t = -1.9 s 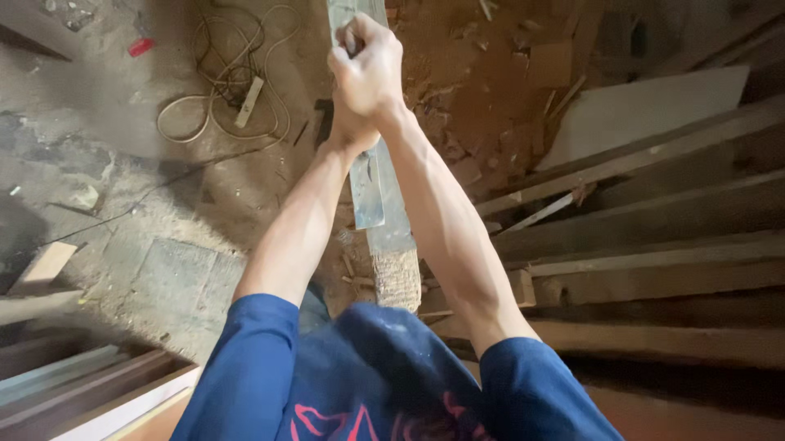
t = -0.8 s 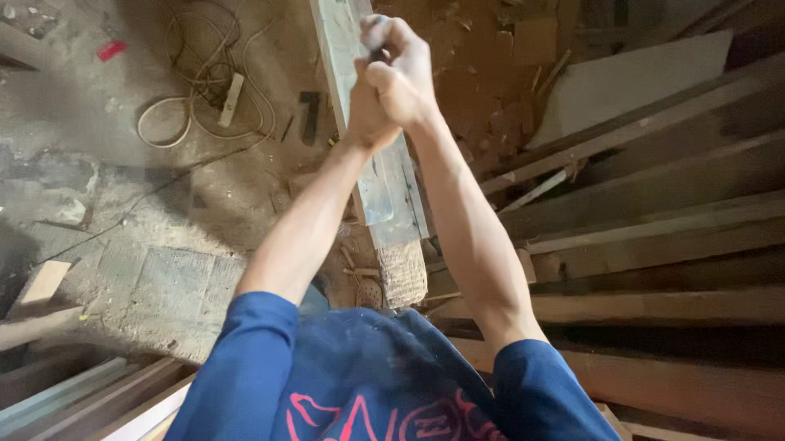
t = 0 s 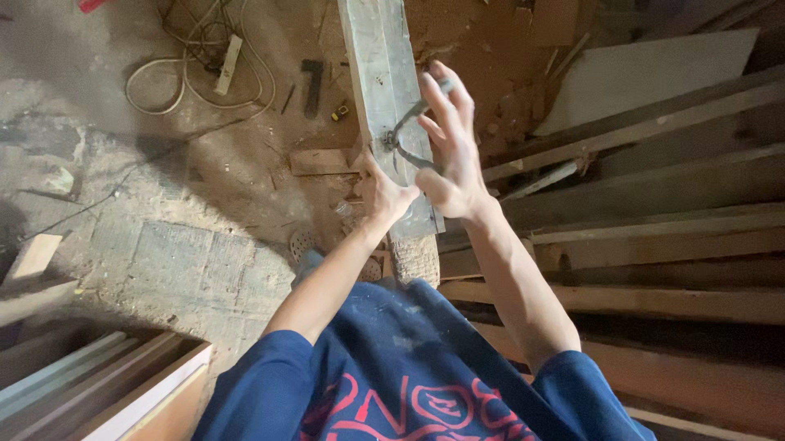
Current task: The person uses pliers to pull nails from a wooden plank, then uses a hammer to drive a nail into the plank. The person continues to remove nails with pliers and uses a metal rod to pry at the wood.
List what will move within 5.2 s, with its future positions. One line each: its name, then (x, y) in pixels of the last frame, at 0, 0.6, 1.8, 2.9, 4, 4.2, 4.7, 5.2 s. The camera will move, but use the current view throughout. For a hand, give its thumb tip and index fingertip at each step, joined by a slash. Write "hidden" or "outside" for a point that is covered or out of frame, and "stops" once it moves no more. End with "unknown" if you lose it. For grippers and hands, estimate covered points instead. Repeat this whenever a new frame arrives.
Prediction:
long-handled steel pincer pliers: (413, 132) (434, 131) (464, 127) (406, 153) (394, 141) (364, 191) (382, 157) (401, 125)
long weathered grey wooden plank: (373, 86) (377, 91) (380, 29) outside outside outside (369, 16) outside
left hand: (415, 192)/(363, 153) (414, 193)/(361, 144) (417, 170)/(397, 139) (344, 155)/(354, 168) (344, 92)/(362, 87) (335, 131)/(364, 131) (356, 66)/(404, 92) (362, 68)/(400, 91)
right hand: (432, 176)/(430, 80) (469, 170)/(464, 72) (454, 144)/(458, 81) (389, 161)/(424, 111) (414, 161)/(437, 163) (369, 212)/(410, 237) (377, 154)/(387, 220) (391, 109)/(410, 168)

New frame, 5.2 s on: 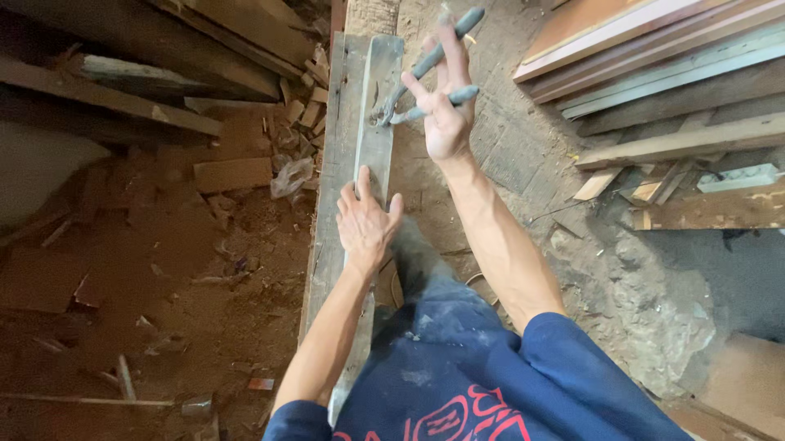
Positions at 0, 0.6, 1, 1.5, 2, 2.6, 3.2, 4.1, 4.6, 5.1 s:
long-handled steel pincer pliers: (424, 86) (424, 74) (420, 73) (409, 72) (404, 71) (406, 67) (397, 57) (400, 64) (392, 67) (416, 78)
long weathered grey wooden plank: (362, 263) (354, 246) (354, 246) (354, 246) (354, 246) (354, 246) (354, 246) (348, 279) (344, 272) (354, 274)
left hand: (393, 199)/(360, 170) (414, 75)/(417, 52) (410, 73)/(411, 65) (398, 66)/(399, 58) (396, 66)/(398, 56) (416, 130)/(390, 27) (404, 125)/(386, 8) (416, 111)/(402, 45) (405, 149)/(379, 25) (436, 120)/(423, 69)
right hand: (427, 107)/(441, 30) (419, 110)/(413, 40) (415, 110)/(396, 99) (406, 117)/(387, 106) (399, 116)/(386, 62) (409, 82)/outside (388, 92)/outside (385, 91)/(388, 25) (376, 76)/(391, 22) (400, 84)/(422, 53)

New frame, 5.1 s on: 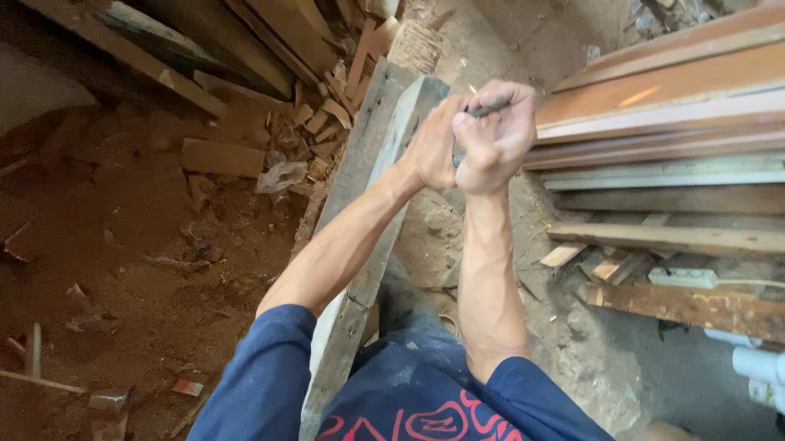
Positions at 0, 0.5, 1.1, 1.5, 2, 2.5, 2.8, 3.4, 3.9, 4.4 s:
long-handled steel pincer pliers: (472, 118) (474, 119) (491, 150) (456, 125) (435, 138) (547, 151) (445, 166) (445, 122) hidden hidden
long weathered grey wooden plank: (356, 288) (361, 291) (379, 289) (361, 324) (352, 304) (354, 272) (342, 264) (340, 281) (351, 251) (358, 245)
left hand: (472, 160)/(474, 112) (480, 154)/(477, 120) (492, 160)/(501, 114) (441, 184)/(435, 123) (386, 244)/(369, 189) (389, 229)/(371, 177) (421, 153)/(389, 113) (409, 154)/(386, 124) (408, 146)/(385, 119) (446, 97)/(395, 76)
right hand: (464, 120)/(491, 98) (473, 122)/(500, 108) (491, 139)/(525, 130) (447, 173)/(500, 88) (449, 153)/(442, 165) (599, 101)/(584, 120) (463, 126)/(460, 130) (451, 135)/(448, 111) (435, 105)/(409, 78) (410, 17)/(392, 9)

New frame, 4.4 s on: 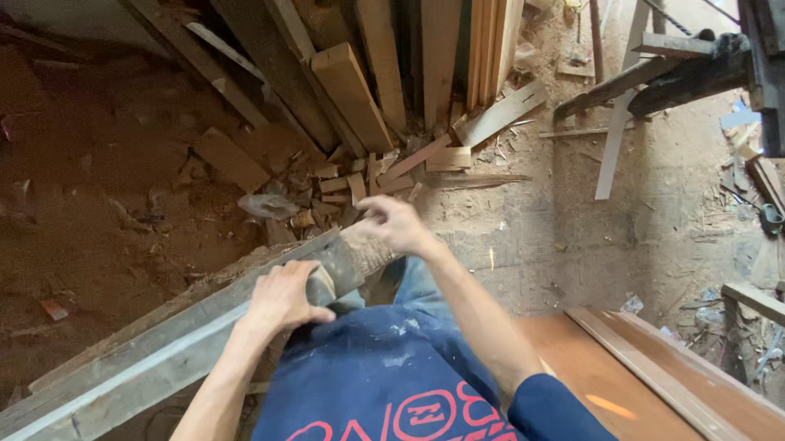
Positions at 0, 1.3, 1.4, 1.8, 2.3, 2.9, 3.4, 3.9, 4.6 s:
long weathered grey wooden plank: (159, 374) hidden hidden hidden outside stops
ribbed metal pry rod: hidden (314, 75) (317, 76) (373, 65) (394, 159) (357, 403) (264, 347) outside outside
crumpled clear plastic cup: hidden hidden hidden hidden (569, 108) (514, 172) (278, 81) outside outside
left hand: (328, 322)/(312, 262) (353, 96)/(341, 77) (352, 97)/(340, 77) (380, 65)/(349, 52) (344, 144)/(370, 156) outside (237, 434)/(243, 427) outside outside
right hand: (357, 230)/(358, 205) (344, 98)/(350, 101) (348, 97)/(356, 102) (387, 89)/(390, 89) (452, 151)/(458, 141) (389, 333)/(378, 339) (252, 320)/(256, 344) outside outside

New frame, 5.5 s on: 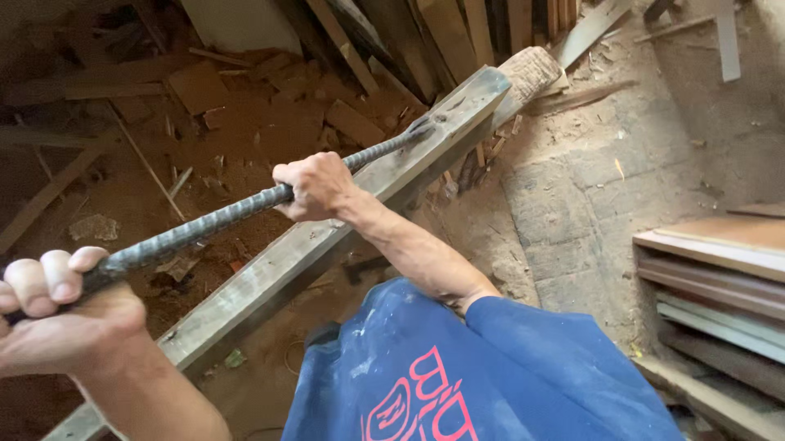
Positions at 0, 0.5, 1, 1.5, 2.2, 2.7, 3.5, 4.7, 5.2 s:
ribbed metal pry rod: (215, 220) (181, 219) (159, 113) (200, 71) (168, 137) (180, 142) (52, 130) (77, 163) outside
left hand: outside/(32, 317) outside/(45, 273) outside/(1, 99) outside/(17, 28) outside outside outside outside outside
right hand: (279, 200)/(294, 190) (284, 169)/(296, 176) (252, 92)/(269, 120) (254, 62)/(274, 100) (236, 109)/(256, 142) (255, 107)/(275, 139) (242, 113)/(264, 140) (253, 132)/(276, 154) (208, 169)/(219, 148)

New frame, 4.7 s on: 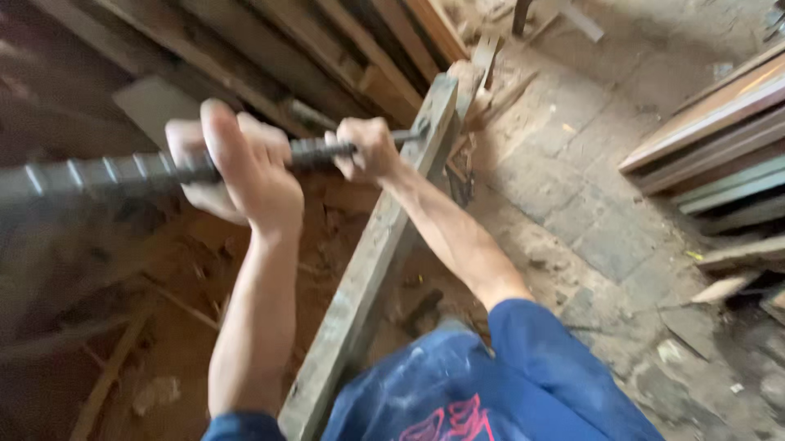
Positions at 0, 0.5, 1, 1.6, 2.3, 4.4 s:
ribbed metal pry rod: (264, 159) (217, 182) (196, 206) (161, 232) (151, 306) outside
left hand: (219, 129)/(228, 159) (73, 195)/(103, 208) (137, 155)/(128, 165) (20, 228)/(78, 238) outside/(56, 271) outside
right hand: (330, 146)/(349, 155) (318, 169)/(323, 147) outside outside outside outside

